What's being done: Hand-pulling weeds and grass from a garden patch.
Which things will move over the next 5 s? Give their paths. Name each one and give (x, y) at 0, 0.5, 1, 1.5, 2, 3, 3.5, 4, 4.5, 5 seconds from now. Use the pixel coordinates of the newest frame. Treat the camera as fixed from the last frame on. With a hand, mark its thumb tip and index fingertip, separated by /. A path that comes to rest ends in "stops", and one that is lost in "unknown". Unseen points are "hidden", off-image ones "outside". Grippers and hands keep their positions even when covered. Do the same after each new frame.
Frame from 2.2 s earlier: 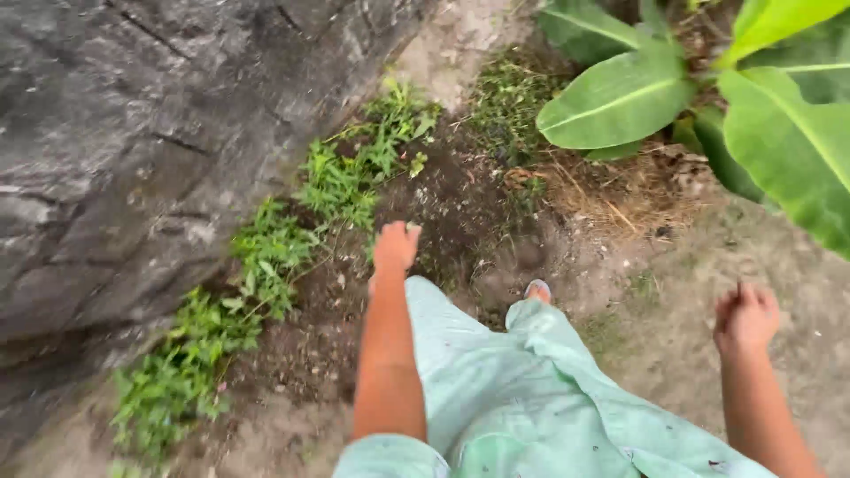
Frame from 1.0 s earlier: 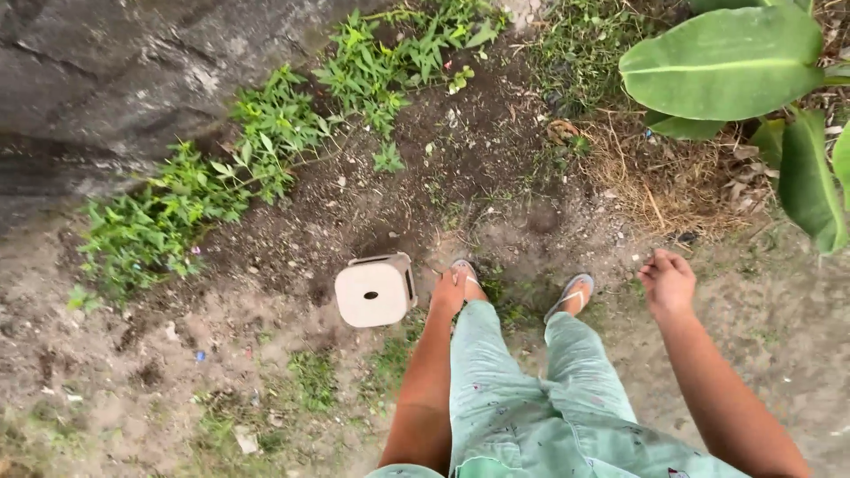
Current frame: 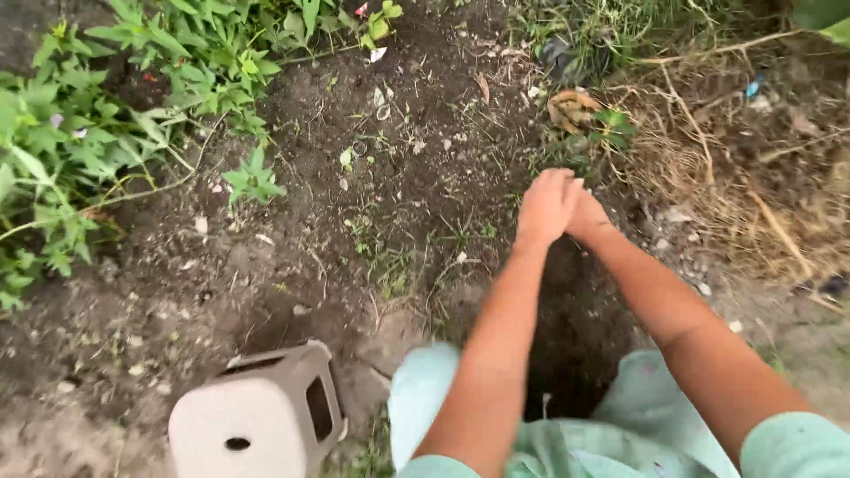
small broad-leaved weed: (612, 129) (631, 197) hidden hidden hidden hidden hidden hidden hidden hidden
curled dry brown leaf: (572, 106) (572, 106) (572, 106) (572, 106) (587, 92) (598, 109) (582, 95) stops
left hand: (576, 181)/(568, 177) (486, 184)/(480, 193) (531, 183)/(525, 186) (622, 209)/(612, 200) (421, 172)/(424, 169) (435, 179)/(437, 170) (441, 163)/(444, 155) (438, 164)/(440, 161) (398, 190)/(403, 179) (363, 227)/(333, 217)
right hand: (547, 216)/(548, 208) (559, 189)/(562, 186) (575, 190)/(592, 202) (573, 123)/(569, 120) (543, 118)/(532, 94) (525, 134)/(548, 137) (588, 162)/(608, 167) unknown

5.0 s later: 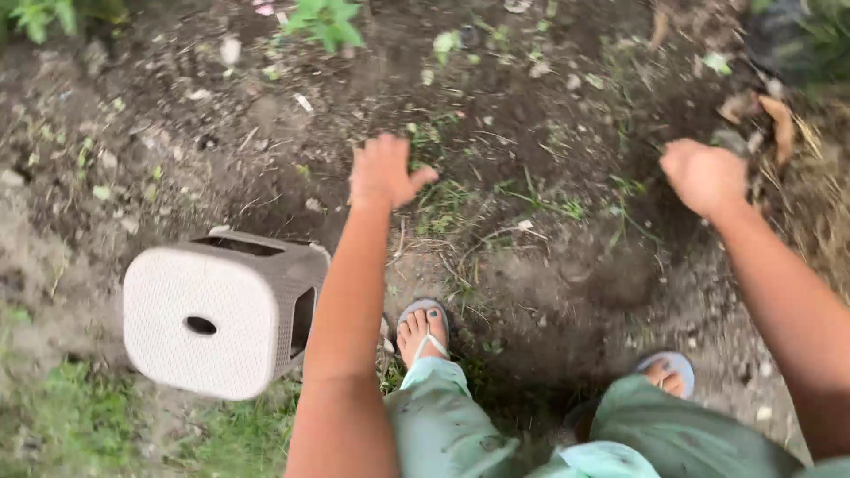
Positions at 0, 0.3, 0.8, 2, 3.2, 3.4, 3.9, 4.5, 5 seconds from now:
handful of grass and weeds: hidden hidden (416, 166) (416, 166) (400, 140) (392, 157) (403, 183) (414, 210) (398, 195)
left hand: (437, 169)/(402, 139) (443, 175)/(422, 128) (419, 167)/(413, 166) (397, 121)/(400, 121) (402, 143)/(405, 141) (408, 158)/(405, 152) (439, 207)/(435, 202) (407, 206)/(403, 205) (390, 198)/(385, 196)
right hand: (671, 142)/(683, 162) (587, 156)/(588, 174) (503, 183)/(514, 199) (444, 182)/(444, 187) (416, 139)/(429, 139) (434, 143)/(444, 148) (456, 166)/(457, 164) (447, 226)/(442, 218) (418, 243)/(416, 238)

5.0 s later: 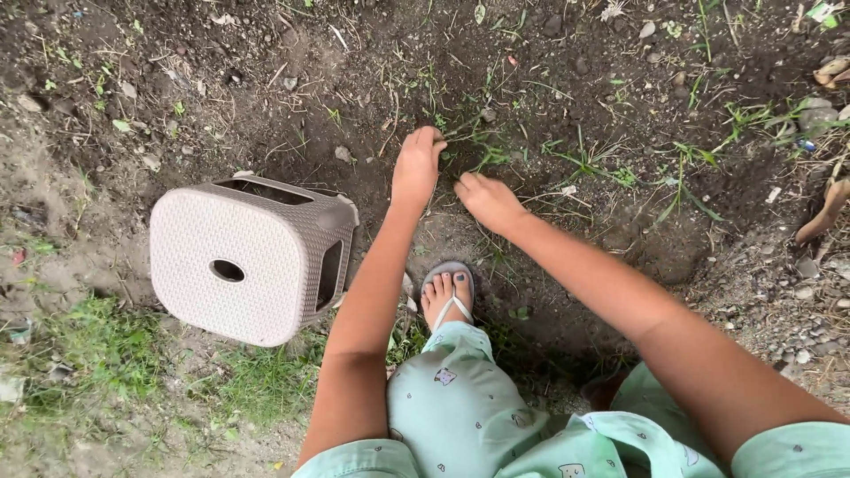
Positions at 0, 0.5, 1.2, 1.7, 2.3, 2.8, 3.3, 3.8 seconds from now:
handful of grass and weeds: (462, 133) (509, 133) hidden hidden hidden (612, 126) hidden hidden
left hand: (443, 140)/(437, 137) (479, 167)/(467, 148) (570, 172)/(581, 119) (578, 152)/(585, 154) (571, 163)/(576, 159) (587, 125)/(584, 118) (609, 123)/(619, 120) (604, 154)/(622, 155)
right hand: (463, 194)/(462, 189) (564, 104)/(563, 116) (605, 107)/(613, 93) (697, 111)/(698, 120) (693, 146)/(700, 140) (675, 145)/(685, 141) (820, 104)/(795, 132) (767, 138)/(771, 108)

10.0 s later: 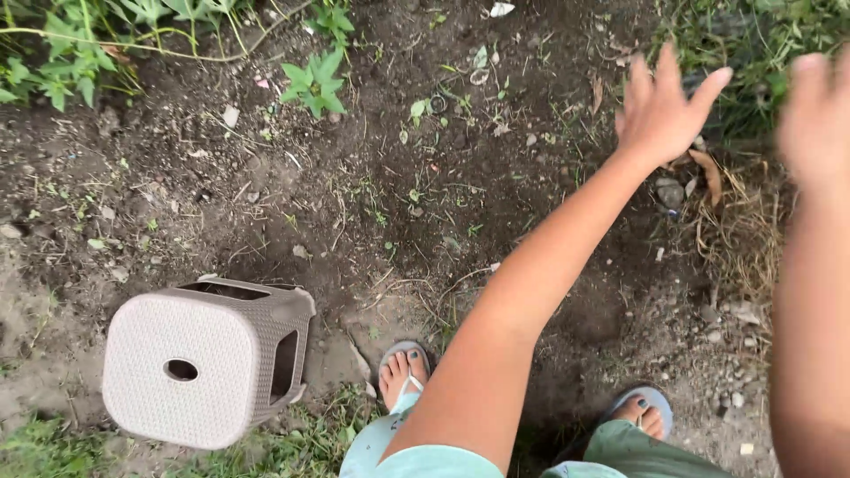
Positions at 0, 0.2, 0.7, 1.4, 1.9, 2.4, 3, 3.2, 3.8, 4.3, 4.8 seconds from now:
left hand: (721, 71)/(663, 46) (599, 92)/(612, 104) (568, 66)/(546, 44) (487, 56)/(488, 48) outside outside outside outside outside outside outside
right hand: (777, 63)/(794, 46) (631, 98)/(632, 84) (603, 12)/(560, 27) outside outside outside outside outside unknown

